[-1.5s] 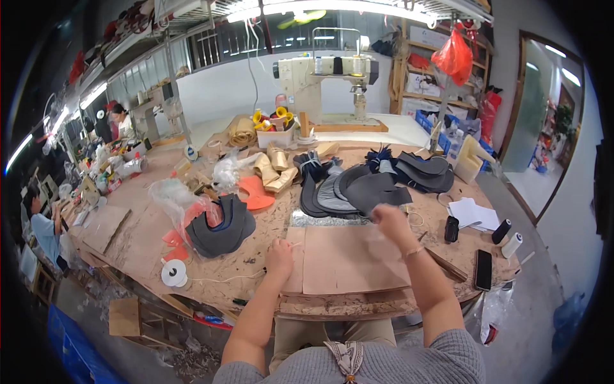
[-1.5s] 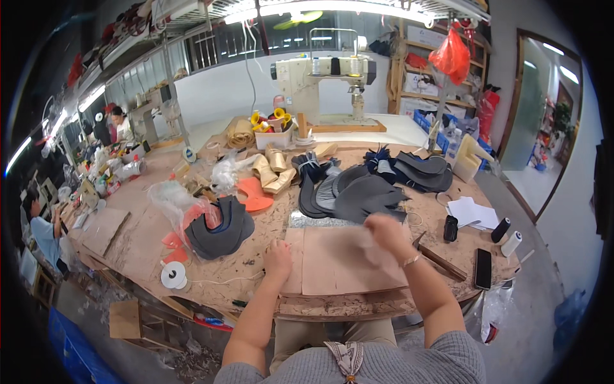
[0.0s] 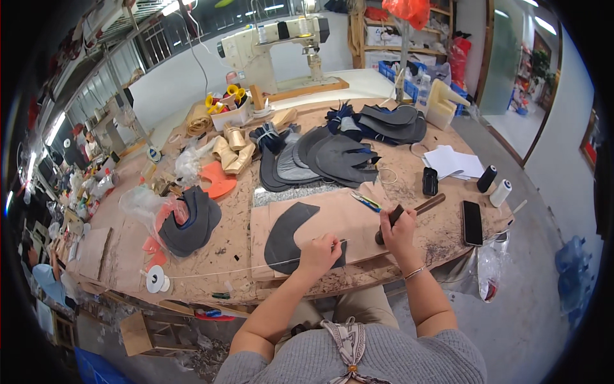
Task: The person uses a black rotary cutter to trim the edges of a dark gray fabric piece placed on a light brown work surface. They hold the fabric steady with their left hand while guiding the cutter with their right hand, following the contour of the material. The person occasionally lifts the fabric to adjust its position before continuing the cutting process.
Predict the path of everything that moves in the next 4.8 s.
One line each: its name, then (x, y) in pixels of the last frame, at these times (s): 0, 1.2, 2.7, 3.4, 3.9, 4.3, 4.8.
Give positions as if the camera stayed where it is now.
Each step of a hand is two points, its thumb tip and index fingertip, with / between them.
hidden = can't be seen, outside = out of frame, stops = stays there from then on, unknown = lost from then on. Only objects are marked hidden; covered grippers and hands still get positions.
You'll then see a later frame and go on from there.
black-headed hammer with wooden handle: (411, 213) (371, 208) (382, 210) (374, 203) (378, 200) (368, 205) (373, 200)
thin white tape strand: (240, 270) (226, 271) (235, 277) (234, 275) (231, 278) stops
left hand: (338, 245)/(333, 243) (297, 264)/(311, 257) (337, 248)/(339, 243) (335, 250)/(340, 244) (331, 250)/(334, 247) (330, 251)/(334, 247) (326, 253)/(329, 250)
right hand: (380, 214)/(385, 218) (337, 214)/(345, 219) (349, 215)/(354, 221) (342, 214)/(351, 221) (344, 214)/(349, 221) (341, 216)/(347, 221) (337, 218)/(344, 222)

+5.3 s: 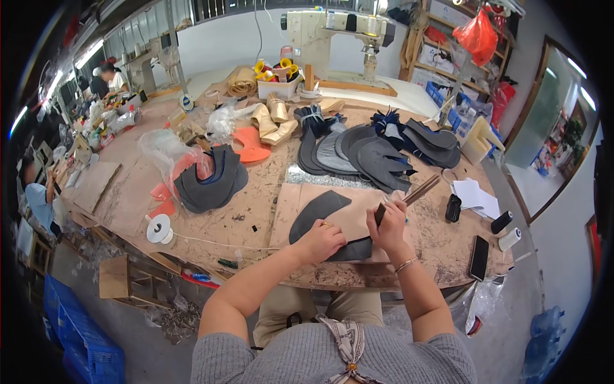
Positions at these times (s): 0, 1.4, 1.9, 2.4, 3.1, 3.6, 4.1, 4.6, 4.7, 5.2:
dark gray U-shaped fabric piece: (307, 226) (320, 226) (317, 230) (318, 228) (324, 249) (323, 246) stops
black-headed hammer with wooden handle: (400, 204) (396, 209) (410, 203) (396, 210) (388, 215) (390, 216) (390, 216) (391, 217) (391, 216) (352, 196)
thin white tape strand: (240, 248) (248, 244) (242, 244) (243, 246) (234, 246) (237, 250) (242, 249) (263, 223) (263, 220) (244, 235)
left hand: (339, 248)/(341, 246) (349, 245)/(350, 242) (351, 243)/(351, 241) (346, 246)/(347, 244) (323, 256)/(321, 248) (292, 254)/(291, 249) (289, 260)/(287, 257) (259, 224)/(258, 221) (261, 216)/(259, 211) (309, 228)/(309, 221)
right hand: (371, 212)/(373, 219) (366, 216)/(372, 218) (371, 208)/(379, 211) (357, 218)/(365, 220) (357, 219)/(364, 221) (358, 219)/(366, 220) (357, 219)/(365, 220) (357, 218)/(366, 220) (356, 217)/(365, 217) (323, 204)/(326, 201)

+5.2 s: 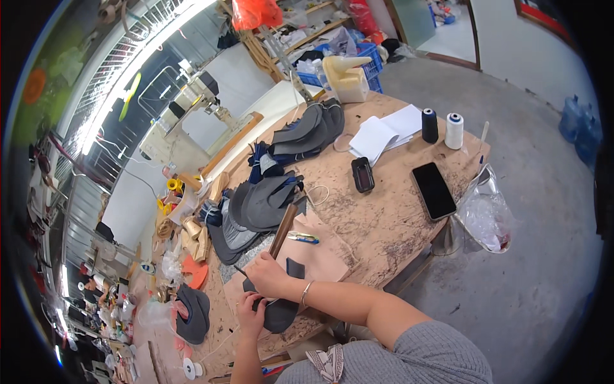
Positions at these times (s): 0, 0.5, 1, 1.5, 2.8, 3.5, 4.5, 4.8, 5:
dark gray U-shaped fabric piece: (278, 309) (285, 313) (302, 312) (300, 313) (300, 313) (300, 313) (312, 298) stops
black-headed hammer with wooden handle: (272, 253) (283, 252) (298, 244) (312, 249) (293, 256) (286, 256) (294, 249) (294, 248) (292, 244)
thin white tape strand: (224, 343) (225, 340) (239, 339) stops
left hand: (265, 301)/(261, 297) (279, 302)/(277, 297) (305, 290)/(301, 284) (301, 293)/(299, 290) (295, 294)/(296, 290) (291, 305)/(295, 301) (300, 289)/(300, 288) (298, 290)/(298, 289) (296, 293)/(296, 292)
right hand: (254, 280)/(255, 276) (267, 277)/(266, 270) (280, 267)/(283, 266) (291, 267)/(294, 265) (280, 280)/(283, 277) (278, 283)/(280, 281) (281, 268)/(286, 266) stops

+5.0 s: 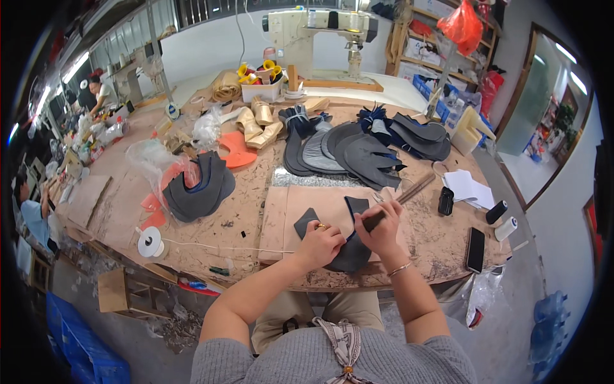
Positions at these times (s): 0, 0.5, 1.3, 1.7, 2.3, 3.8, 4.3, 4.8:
dark gray U-shaped fabric piece: (351, 256) (353, 253) (340, 250) (336, 250) (342, 253) (351, 248) (353, 249) (364, 244)
black-headed hammer with wooden handle: (393, 204) (387, 206) (379, 209) (377, 211) (379, 210) (383, 208) (380, 204) (402, 205)
left hand: (341, 244)/(341, 243) (342, 242)/(342, 241) (316, 252)/(314, 244) (292, 248)/(290, 246) (328, 240)/(330, 232) (337, 243)/(342, 241) (332, 244)/(336, 243) (351, 240)/(351, 238)
right hand: (357, 217)/(366, 218) (355, 216)/(362, 217) (347, 218)/(354, 217) (345, 217)/(352, 216) (344, 217)/(352, 216) (357, 212)/(365, 215) (349, 216)/(356, 216) (364, 208)/(371, 210)

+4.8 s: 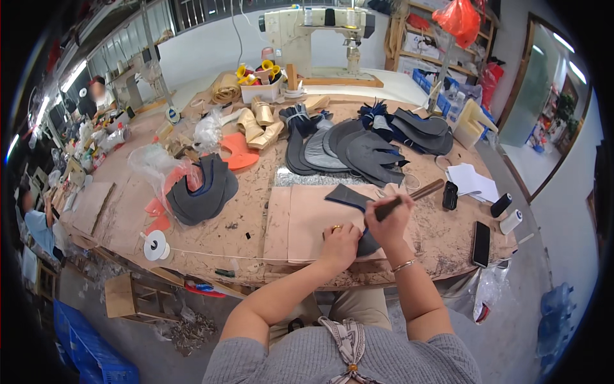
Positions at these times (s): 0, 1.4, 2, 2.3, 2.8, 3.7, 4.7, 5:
dark gray U-shaped fabric piece: (368, 242) (352, 244) (352, 244) (352, 246) (355, 246) (351, 245) (361, 243) (358, 243)
black-headed hammer with wooden handle: (405, 201) (391, 210) (389, 209) (392, 209) (391, 203) (379, 199) (392, 198) (386, 199)
thin white tape strand: (245, 257) (238, 261) (226, 257) (244, 252) (240, 252) (235, 250) stops
left hand: (354, 238)/(355, 236) (318, 259)/(313, 254) (306, 217)/(306, 212) (340, 236)/(346, 233) (340, 239)/(345, 238) (333, 239)/(334, 238) (341, 239)/(342, 237) (337, 241)/(338, 239)
right hand: (366, 206)/(374, 207) (358, 215)/(365, 215) (357, 215)/(364, 215) (358, 215)/(366, 214) (359, 215)/(366, 215) (349, 218)/(356, 217) (361, 208)/(366, 208) (355, 211)/(359, 211)

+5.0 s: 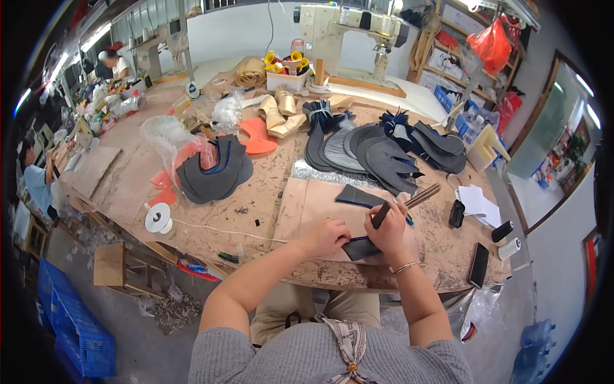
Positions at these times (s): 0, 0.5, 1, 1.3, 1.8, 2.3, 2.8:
dark gray U-shaped fabric piece: (366, 246) (394, 227) (394, 226) (394, 225) (389, 226) stops
black-headed hammer with wooden handle: (400, 206) (387, 210) (386, 209) (385, 207) (375, 213) (372, 210) (386, 207)
left hand: (345, 241)/(346, 239) (339, 241)/(340, 239) (335, 241)/(337, 237) (333, 242)/(336, 241) (325, 244)/(332, 240) (317, 246)/(325, 241) (317, 245)/(324, 240)
right hand: (368, 214)/(372, 215) (358, 217)/(364, 216) (354, 218)/(360, 218) (353, 217)/(359, 217) (343, 220)/(348, 222) (339, 221)/(343, 221) (345, 215)/(352, 219)

